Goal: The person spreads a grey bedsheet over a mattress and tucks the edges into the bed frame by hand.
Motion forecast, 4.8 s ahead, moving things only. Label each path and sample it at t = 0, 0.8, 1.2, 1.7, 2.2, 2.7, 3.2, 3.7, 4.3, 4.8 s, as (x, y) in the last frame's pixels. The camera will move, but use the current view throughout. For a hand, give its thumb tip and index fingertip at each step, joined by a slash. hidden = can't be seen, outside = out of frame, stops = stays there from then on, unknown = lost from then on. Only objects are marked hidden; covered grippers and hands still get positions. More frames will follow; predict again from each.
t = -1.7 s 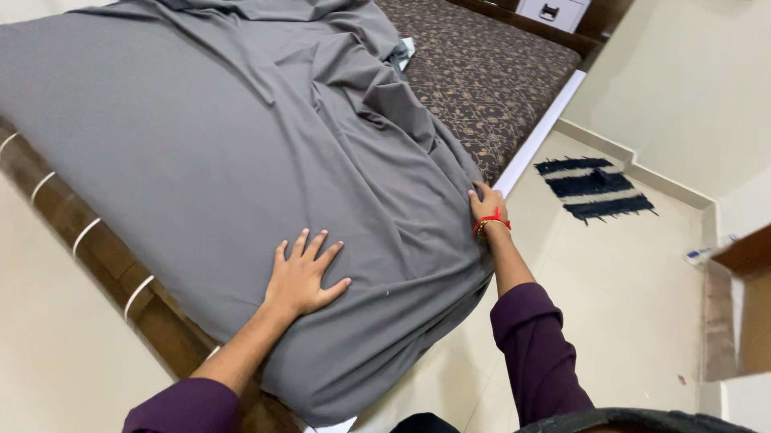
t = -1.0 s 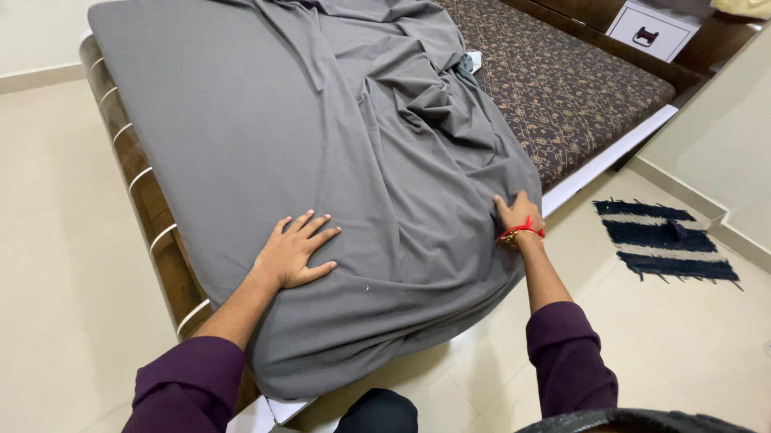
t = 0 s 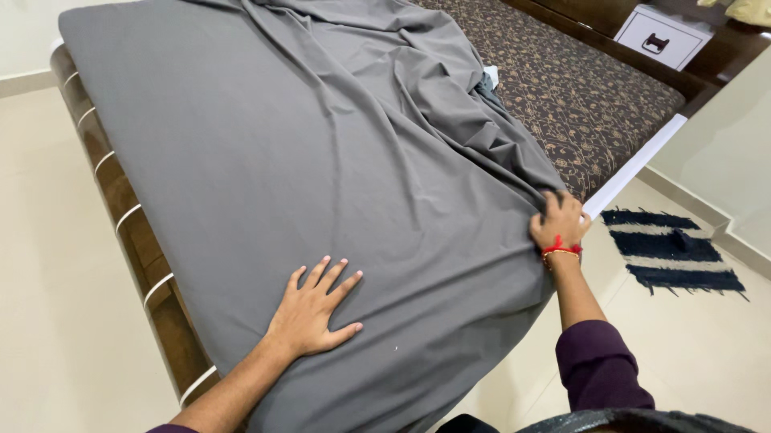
grey bedsheet: (331, 180) (385, 199) (401, 193) (407, 195) (400, 202) (397, 223) (389, 214) (393, 220) (390, 217) (384, 216)
left hand: (360, 327)/(359, 271) (350, 322)/(355, 280) outside/(350, 375) outside/(360, 380) outside/(399, 414) (377, 419)/(372, 413) outside/(371, 425) outside/(310, 408) outside/(285, 419) outside/(279, 422)
right hand: (539, 216)/(547, 193) (517, 200)/(532, 182) (515, 196)/(527, 179) (523, 207)/(528, 190) (431, 423)/(441, 389) (454, 375)/(455, 355) (425, 398)/(415, 379) outside/(389, 432) outside/(381, 429) outside/(384, 419)

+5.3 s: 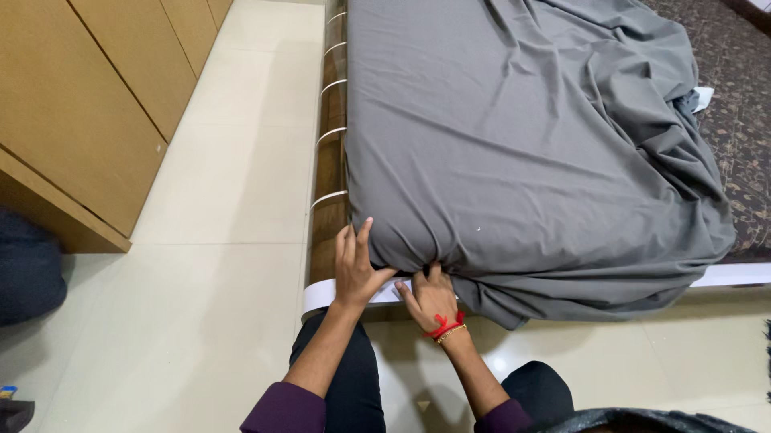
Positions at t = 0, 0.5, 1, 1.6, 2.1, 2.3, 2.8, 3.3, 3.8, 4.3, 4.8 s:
left hand: (399, 267)/(368, 219) (367, 283)/(367, 227) (352, 253)/(366, 226) (359, 267)/(347, 260) (356, 263)/(348, 250) (355, 270)/(354, 265) (363, 277)/(363, 279) (338, 211)/(332, 206) (350, 219)/(350, 220) (353, 260)/(350, 238) (353, 256)/(351, 245)
right hand: (398, 284)/(416, 279) (402, 302)/(414, 284) (387, 296)/(404, 272) (363, 310)/(376, 273) (365, 305)/(374, 272) (367, 303)/(376, 272) (371, 302)/(378, 271) (364, 298)/(378, 269) (365, 299)/(384, 257) (362, 298)/(374, 271) (364, 290)/(377, 271)

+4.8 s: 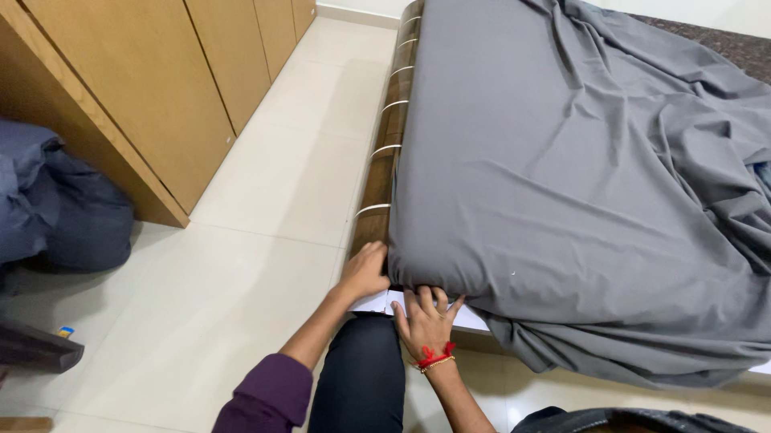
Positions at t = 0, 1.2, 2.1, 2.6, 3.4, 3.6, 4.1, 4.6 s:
grey bedsheet: (576, 168) (586, 177) (585, 178) (585, 176) (586, 160) (596, 159) (601, 162) (601, 166)
left hand: (387, 269)/(387, 258) (470, 281)/(502, 266) (455, 286)/(483, 268) (428, 286)/(454, 260) (482, 244)/(470, 204) (491, 257)/(488, 214) (489, 256)/(488, 214) (491, 254)/(486, 209)
right hand: (394, 304)/(409, 288) (481, 338)/(508, 320) (459, 346)/(487, 316) (456, 328)/(476, 310) (523, 277)/(544, 250) (524, 277)/(546, 249) (569, 261)/(594, 238) (676, 286)/(701, 272)

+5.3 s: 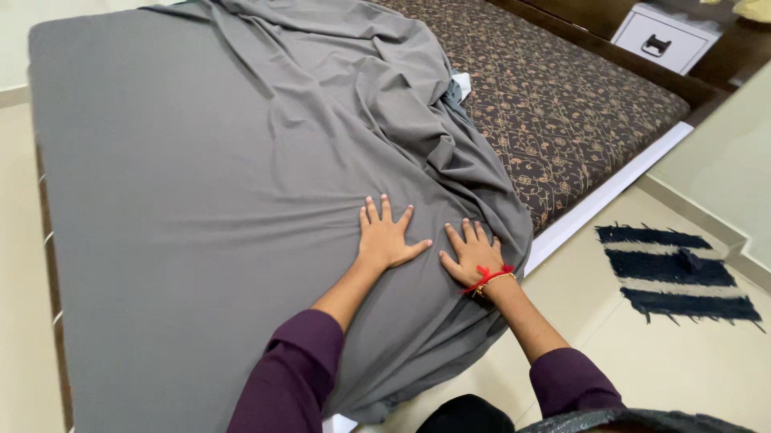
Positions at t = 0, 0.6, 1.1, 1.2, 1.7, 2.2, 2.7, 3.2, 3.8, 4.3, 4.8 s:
grey bedsheet: (283, 174) (302, 166) (332, 183) (335, 188) (338, 191) (304, 162) (317, 154) (293, 152) (291, 155) (299, 154) (324, 151)
left hand: (426, 245)/(405, 205) (427, 244)/(408, 205) (423, 243)/(409, 206) (423, 243)/(409, 206) (425, 242)/(408, 206) (398, 198)/(378, 171) (400, 199)/(377, 171) (406, 204)/(378, 171) (409, 204)/(382, 173) (406, 202)/(379, 171) (407, 186)/(381, 172)
right hand: (438, 255)/(447, 224) (465, 158)/(452, 141) (487, 165)/(493, 135) (487, 165)/(493, 141) (483, 154)/(499, 134) (484, 156)/(497, 137) (406, 144)/(409, 125) (361, 133)/(361, 108) (324, 133)/(331, 108) (456, 169)/(457, 142) (503, 166)/(519, 132)

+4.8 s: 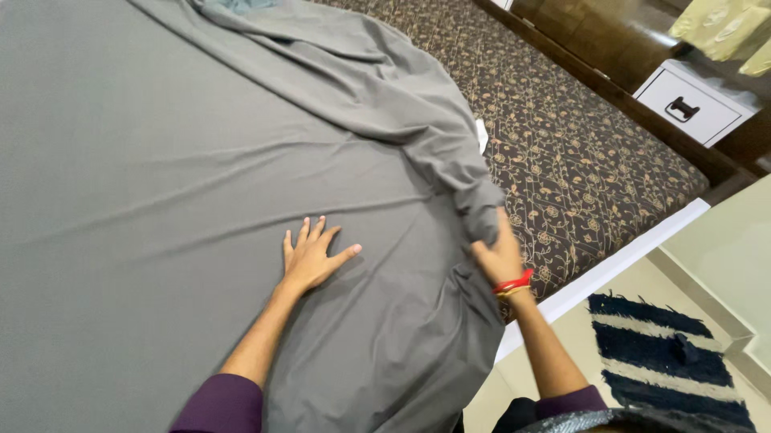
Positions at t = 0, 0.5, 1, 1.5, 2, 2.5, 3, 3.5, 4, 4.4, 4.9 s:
grey bedsheet: (271, 198) (269, 184) (281, 174) (346, 203) (372, 202) (393, 195) (393, 191) (393, 187) (393, 187) (380, 180) (364, 193)
left hand: (361, 251)/(339, 225) (377, 215)/(372, 202) (379, 212)/(381, 202) (419, 242)/(403, 216) (434, 251)/(418, 218) (438, 252)/(423, 218) (439, 250)/(422, 217) (440, 251)/(421, 215) (442, 250)/(424, 215) stops
right hand: (477, 241)/(502, 203) (442, 201)/(466, 184) (489, 171)/(491, 161) (600, 179)/(606, 183) (528, 145)/(547, 124) (624, 157)/(644, 135) (571, 143)/(570, 140) (543, 157)/(533, 139) (488, 150)/(483, 131) (486, 136)/(490, 119) (434, 138)/(432, 119)

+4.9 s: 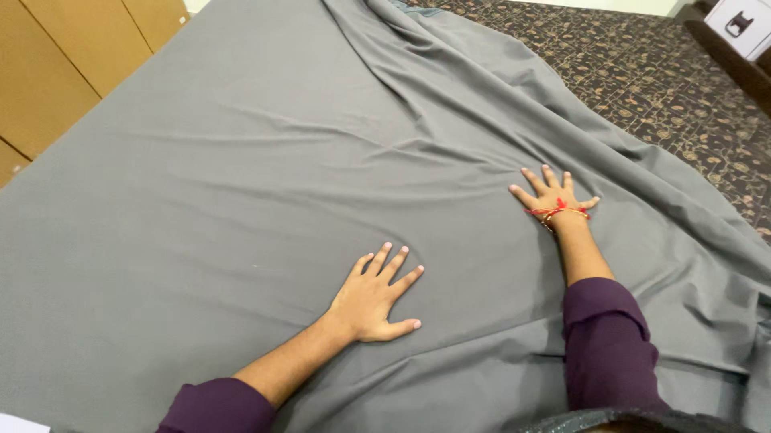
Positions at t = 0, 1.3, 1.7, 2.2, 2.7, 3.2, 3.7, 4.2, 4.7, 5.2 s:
grey bedsheet: (379, 210) (395, 271) (416, 262) (374, 250) (326, 257) (299, 253) (300, 275) (299, 292) (275, 309) (284, 295)
left hand: (419, 321)/(420, 265) (369, 382)/(369, 322) (369, 385)/(372, 324) (368, 378)/(366, 320) (216, 415)/(227, 340) outside/(217, 346) (206, 427)/(212, 355) (107, 429)/(130, 379) (128, 414)/(144, 372) (125, 396)/(126, 382)
right hand: (509, 190)/(525, 167) outside/(621, 432) outside outside outside/(432, 423) outside outside outside outside (179, 426)/(180, 426)

